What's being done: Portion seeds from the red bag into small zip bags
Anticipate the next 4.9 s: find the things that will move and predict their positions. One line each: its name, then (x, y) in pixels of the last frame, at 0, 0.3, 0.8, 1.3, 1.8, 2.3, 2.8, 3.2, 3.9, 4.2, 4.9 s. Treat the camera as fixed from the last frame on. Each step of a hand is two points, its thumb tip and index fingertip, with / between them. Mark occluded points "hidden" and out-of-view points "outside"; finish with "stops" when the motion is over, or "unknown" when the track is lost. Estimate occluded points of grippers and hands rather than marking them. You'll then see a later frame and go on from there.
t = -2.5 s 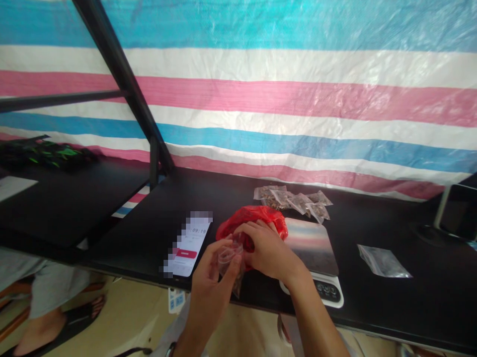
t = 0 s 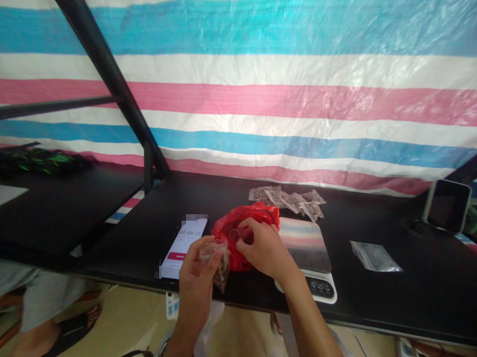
small clear plastic cup: (244, 234) (243, 224) (227, 234) (258, 216) (252, 233) (248, 232) (243, 229) (238, 241) (254, 228) (254, 220) (232, 216)
small clear zip bag: (218, 266) (225, 252) (225, 254) (239, 261) (250, 265) (236, 260) (238, 253) (237, 258) (242, 261) (242, 257) (236, 258)
left hand: (221, 247)/(210, 238) (236, 252)/(220, 234) (236, 247)/(223, 233) (246, 261)/(237, 246) (259, 266)/(249, 250) (243, 256)/(231, 243) (245, 255)/(235, 239) (243, 254)/(234, 237) (245, 259)/(237, 244) (246, 250)/(241, 239) (242, 249)/(240, 239)
right hand: (240, 240)/(237, 235) (251, 233)/(243, 222) (240, 239)/(221, 222) (263, 223)/(256, 212) (263, 239)/(250, 228) (255, 235)/(246, 228) (250, 236)/(243, 218) (252, 246)/(228, 233) (257, 233)/(251, 221) (255, 227)/(250, 216) (234, 218)/(224, 210)

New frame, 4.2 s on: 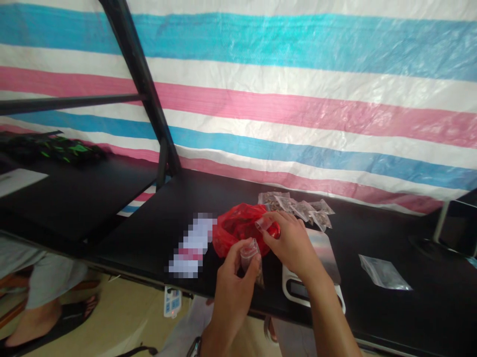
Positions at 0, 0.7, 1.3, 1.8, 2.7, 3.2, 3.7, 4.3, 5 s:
small clear plastic cup: (262, 224) (240, 218) (243, 227) (253, 225) (251, 232) (247, 232) stops
small clear zip bag: (252, 260) (250, 260) (247, 264) (248, 257) (248, 258) (254, 268) (305, 256) stops
left hand: (256, 254)/(251, 242) (253, 252)/(250, 242) (251, 256)/(250, 247) (253, 255)/(248, 241) (255, 263)/(246, 242) (259, 269)/(254, 249) (248, 259)/(247, 244) (274, 280)/(289, 287) (311, 344)/outside
right hand: (265, 231)/(261, 220) (244, 220)/(235, 211) (248, 231)/(234, 225) (253, 226)/(246, 221) (253, 233)/(249, 230) (257, 269)/(258, 266) (320, 230)/(316, 239) (367, 241)/(347, 236) (353, 239)/(336, 237)

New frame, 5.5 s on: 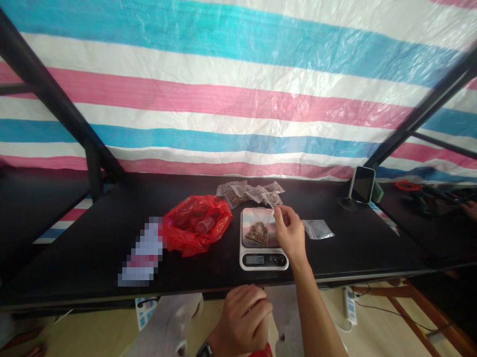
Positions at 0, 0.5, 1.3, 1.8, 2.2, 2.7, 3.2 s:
small clear zip bag: (259, 231) (258, 230) (242, 231) (212, 233) (212, 230) (212, 229) (290, 188)
left hand: (258, 302)/(273, 315) (252, 305)/(269, 318) (240, 218)/(239, 225) (211, 222)/(211, 225) (206, 223)/(208, 225) (205, 223)/(208, 234) (174, 246)/(188, 223)
right hand: (276, 208)/(274, 208) (269, 213)/(270, 208) (248, 217)/(253, 209) (217, 223)/(222, 220) (215, 222)/(223, 212) (211, 221)/(220, 211) (293, 181)/(298, 183)

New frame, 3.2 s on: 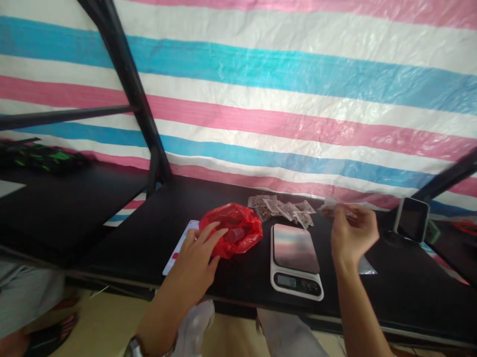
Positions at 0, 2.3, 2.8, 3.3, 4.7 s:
small clear zip bag: (330, 210) hidden hidden hidden (298, 214)

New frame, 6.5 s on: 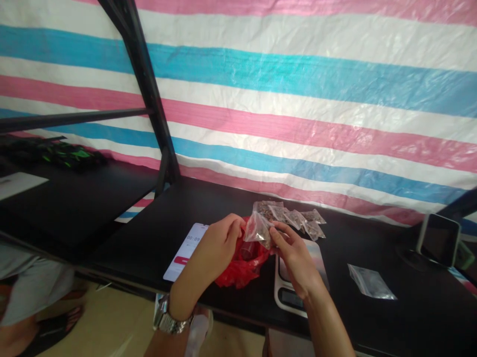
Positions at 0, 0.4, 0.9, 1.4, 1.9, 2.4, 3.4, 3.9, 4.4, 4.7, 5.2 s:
small clear zip bag: (258, 230) hidden (281, 235) (242, 241) (235, 246) (241, 245) (243, 242) (239, 241) (240, 241) (242, 246) (339, 225)
left hand: (241, 223)/(247, 236) (251, 244)/(250, 240) (224, 214)/(223, 212) (220, 205)/(223, 198) (230, 215)/(228, 209) (224, 218)/(225, 206) (239, 233)/(248, 240) (235, 237)/(246, 244) (238, 233)/(242, 247) (242, 239)/(249, 244) (229, 277)/(239, 251)
right hand: (270, 226)/(269, 224) (285, 221)/(284, 220) (274, 228)/(278, 223) (260, 238)/(258, 230) (255, 237)/(250, 233) (254, 236)/(247, 232) (253, 231)/(249, 233) (251, 231)/(248, 232) (249, 233)/(247, 228) (251, 231)/(250, 233) (339, 224)/(347, 222)

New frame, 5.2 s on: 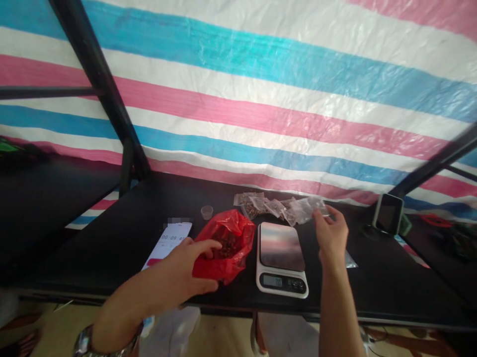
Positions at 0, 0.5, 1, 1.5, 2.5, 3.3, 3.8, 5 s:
small clear zip bag: (309, 209) (316, 230) (320, 238) stops
small clear zip bag: (291, 216) (291, 216) (290, 214) (294, 211) (265, 231) (257, 229) (241, 230) (222, 229)
left hand: (209, 272)/(220, 245) (204, 265)/(224, 254) (207, 282)/(230, 262) (252, 231)/(255, 234) (262, 240)/(259, 251) (250, 238)/(241, 251) (228, 220)/(231, 231) (215, 229)/(224, 219)
right hand: (313, 209)/(320, 207) (310, 218)/(310, 216) (284, 216)/(285, 219) (293, 203)/(292, 215) (260, 232)/(261, 246) (258, 237)/(266, 252) (254, 218)/(245, 220) (237, 220)/(234, 220)

